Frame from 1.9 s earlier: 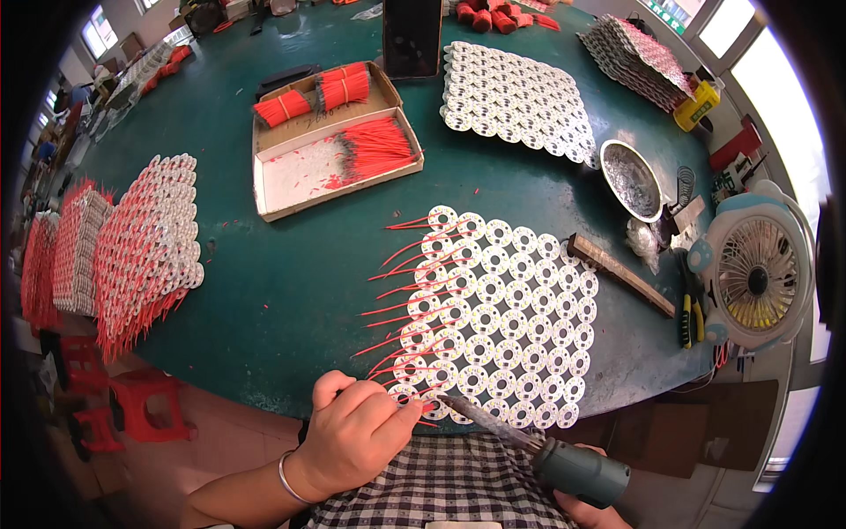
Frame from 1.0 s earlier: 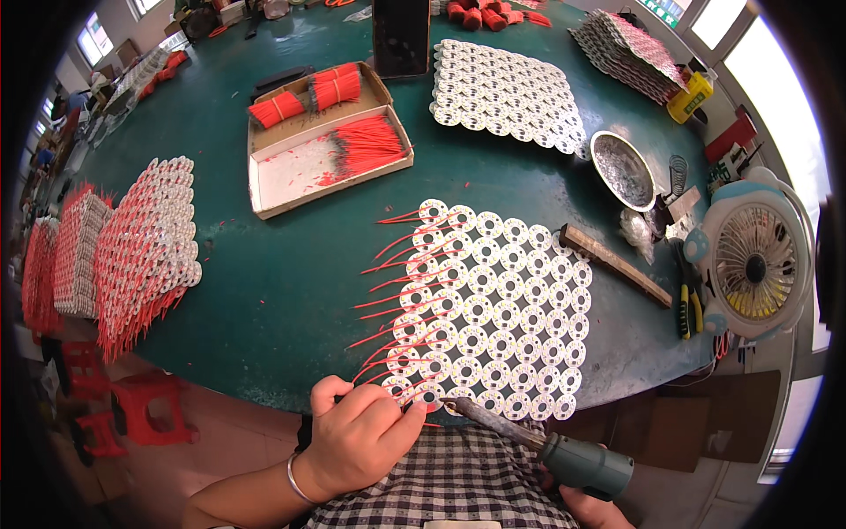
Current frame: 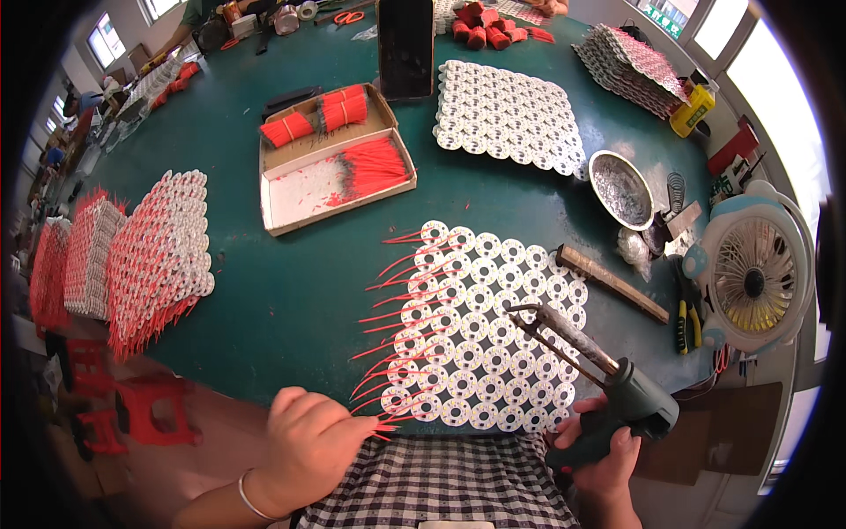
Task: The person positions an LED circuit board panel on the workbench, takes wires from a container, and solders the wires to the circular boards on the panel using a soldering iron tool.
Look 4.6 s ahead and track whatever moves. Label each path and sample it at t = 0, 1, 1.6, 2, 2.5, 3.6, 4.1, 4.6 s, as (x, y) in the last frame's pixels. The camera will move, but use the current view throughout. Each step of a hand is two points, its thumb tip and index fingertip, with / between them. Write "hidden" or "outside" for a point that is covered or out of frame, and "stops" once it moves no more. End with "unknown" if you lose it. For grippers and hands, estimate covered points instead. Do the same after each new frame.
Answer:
green soldering gun: (623, 386) (670, 297) (585, 327) (573, 330) (597, 335) (578, 337) (594, 343) (572, 357)
small bunch of red wires: (382, 427) (473, 275) (470, 270) (468, 271) (467, 273) (479, 283) (475, 281) (472, 297)
left hand: (360, 433)/(371, 424) (453, 288)/(466, 279) (457, 280)/(457, 275) (454, 283)/(456, 278) (449, 287)/(460, 275) (460, 293)/(473, 285) (463, 291)/(468, 284) (451, 304)/(461, 297)
right hand: (626, 428)/(598, 390) (674, 335)/(674, 290) (585, 361)/(581, 341) (575, 367)/(574, 344) (596, 371)/(593, 346) (580, 371)/(580, 345) (584, 379)/(587, 355) (570, 393)/(573, 364)

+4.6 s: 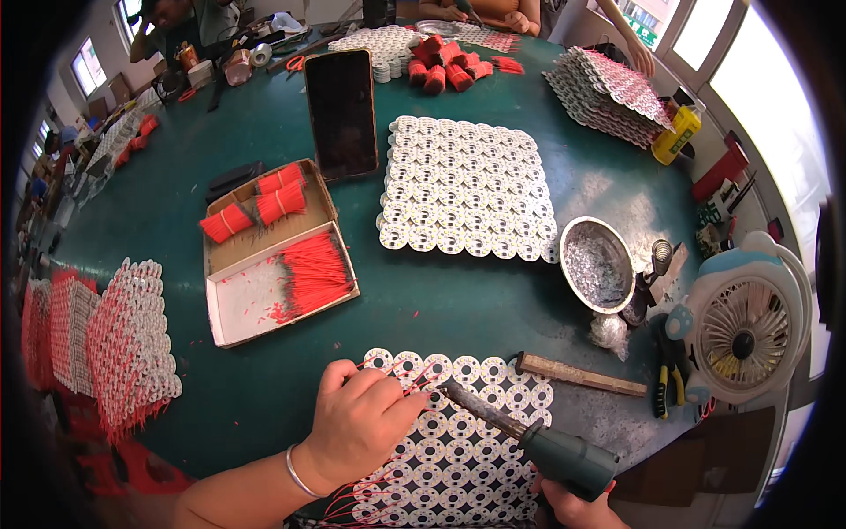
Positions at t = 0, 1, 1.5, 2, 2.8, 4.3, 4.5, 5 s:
green soldering gun: (541, 446) (554, 455) (543, 455) (559, 462) (553, 474) (544, 487) (574, 472) (548, 458)
small bunch of red wires: (431, 402) (434, 404) (437, 404) (430, 411) (427, 418) hidden (434, 435) (440, 403)
left hand: (410, 410)/(420, 402) (417, 417)/(427, 409) (419, 417)/(427, 408) (411, 426)/(422, 417) (408, 432)/(413, 425) unknown
right hand: (537, 480)/(542, 453) (550, 483)/(552, 462) (543, 484)/(545, 463) (550, 492)/(550, 475) (539, 497)/(540, 483) (529, 520)/(537, 497) (550, 506)/(544, 505) (542, 493)/(545, 475)

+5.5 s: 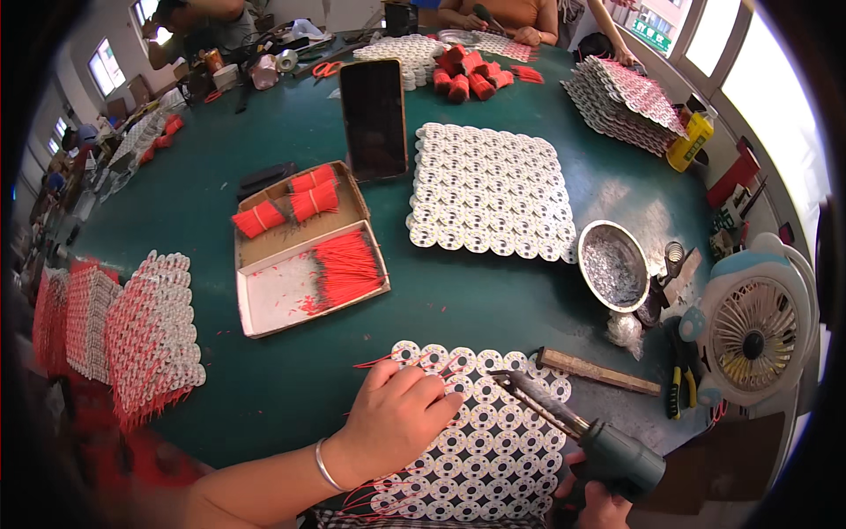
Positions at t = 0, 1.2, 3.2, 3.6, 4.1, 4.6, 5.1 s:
green soldering gun: (599, 444) (590, 445) (488, 428) (574, 430) (624, 455) (569, 508) (557, 507)
bunch of red wires: hidden (355, 249) (501, 520) (491, 501) (481, 489) (453, 450) (450, 448)
left hand: (439, 413)/(455, 404) (343, 259)/(350, 252) outside/(499, 527) (492, 509)/(497, 512) (472, 498)/(484, 489) (425, 459)/(439, 450) (432, 453)/(438, 447)
right hand: (578, 478)/(579, 454) (574, 481)/(577, 452) (497, 486)/(507, 435) (552, 483)/(553, 446) (609, 500)/(600, 453) (540, 527)/(549, 496) (532, 523)/(543, 495)

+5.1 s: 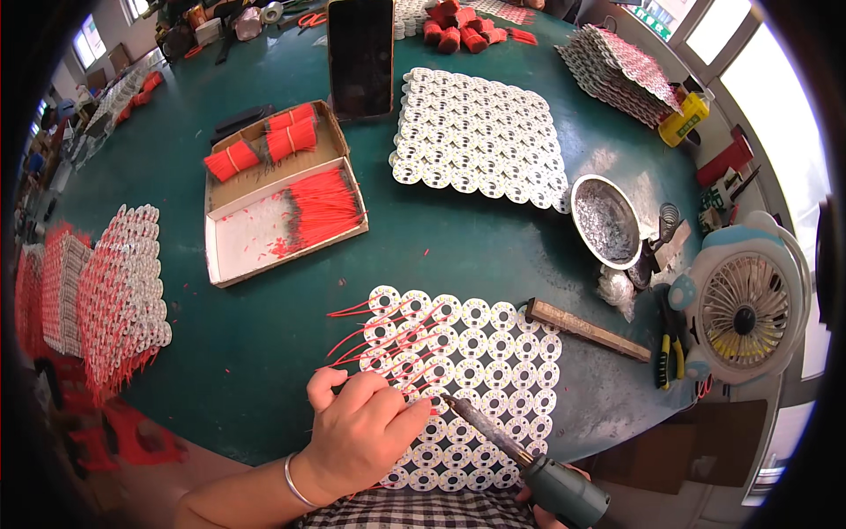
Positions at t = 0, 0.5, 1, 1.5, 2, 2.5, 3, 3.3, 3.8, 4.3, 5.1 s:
green soldering gun: (545, 476) (540, 474) (555, 470) (563, 477) (546, 477) (561, 477) (545, 484) (539, 485) (556, 484) (545, 488) (552, 489)
bunch of red wires: (434, 410) (433, 406) (430, 407) (440, 440) (440, 418) (436, 419) (428, 434) (429, 434) (427, 434) (434, 440) (434, 439)
left hand: (414, 416)/(421, 409) (410, 416)/(422, 406) (412, 416)/(416, 407) (418, 438)/(428, 432) (423, 428)/(428, 417) (419, 429)/(429, 417) (403, 442)/(420, 433) (409, 444)/(418, 430) (407, 445)/(416, 431) (417, 451)/(428, 439) (415, 450)/(427, 439)
right hand: (519, 493)/(530, 464) (519, 499)/(533, 464) (525, 504)/(542, 464) (527, 501)/(548, 467) (519, 505)/(536, 470) (521, 506)/(536, 468) (520, 512)/(538, 473) (519, 509)/(531, 477) (520, 512)/(536, 475) (519, 514)/(537, 480) (523, 515)/(541, 480)

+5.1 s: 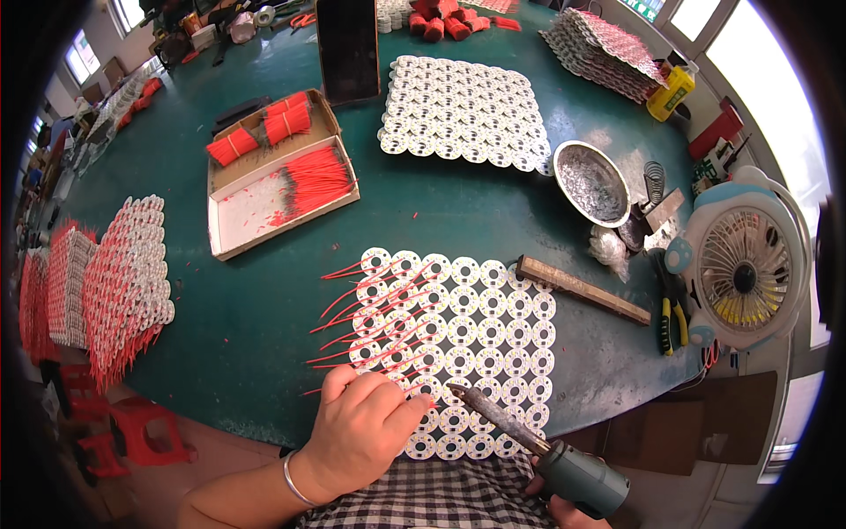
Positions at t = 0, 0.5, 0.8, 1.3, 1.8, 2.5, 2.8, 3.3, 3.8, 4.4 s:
green soldering gun: (559, 466) (548, 472) (539, 470) (540, 469) (539, 469) (558, 467) (544, 472) (546, 475) (551, 471) (576, 461)
bunch of red wires: (431, 405) (421, 425) (421, 422) (421, 421) (421, 420) (426, 427) stops
left hand: (412, 417)/(423, 404) (407, 435)/(412, 425) (403, 434)/(413, 421) (403, 432)/(413, 423) (400, 426)/(410, 421) (401, 431)/(415, 427) (409, 435)/(419, 427) stops
right hand: (530, 494)/(547, 455) (527, 498)/(545, 460) (523, 498)/(542, 458) (528, 497)/(544, 459) (524, 500)/(546, 458) (530, 500)/(540, 470) (529, 502)/(550, 462) (528, 505)/(549, 468) (528, 503)/(545, 465) (556, 495)/(551, 466)

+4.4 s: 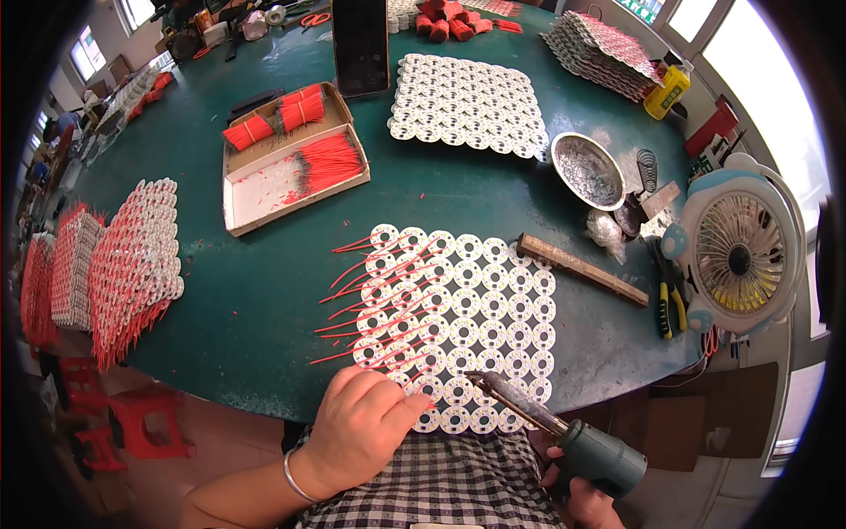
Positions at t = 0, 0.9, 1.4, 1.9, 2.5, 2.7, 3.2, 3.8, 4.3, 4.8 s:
green soldering gun: (579, 444) (542, 466) (585, 453) (552, 470) (565, 469) (597, 430) (622, 388) (691, 237) (608, 285) (569, 307)
bunch of red wires: (431, 405) (421, 421) (390, 432) (426, 429) (427, 430) (423, 427) (394, 376) (441, 265) (457, 256) (459, 258)
left hand: (413, 416)/(422, 403) (404, 432)/(414, 421) (371, 443)/(382, 434) (414, 439)/(413, 438) (418, 438)/(413, 437) (407, 436)/(408, 432) (374, 383)/(380, 370) (432, 275)/(435, 267) (439, 259)/(450, 257) (440, 267)/(452, 261)
right hand: (560, 478)/(553, 450) (528, 499)/(549, 453) (579, 491)/(559, 457) (538, 501)/(552, 463) (548, 500)/(555, 458) (586, 481)/(560, 441) (617, 424)/(601, 395) (694, 304)/(689, 252) (621, 318)/(596, 296) (578, 340)/(569, 332)

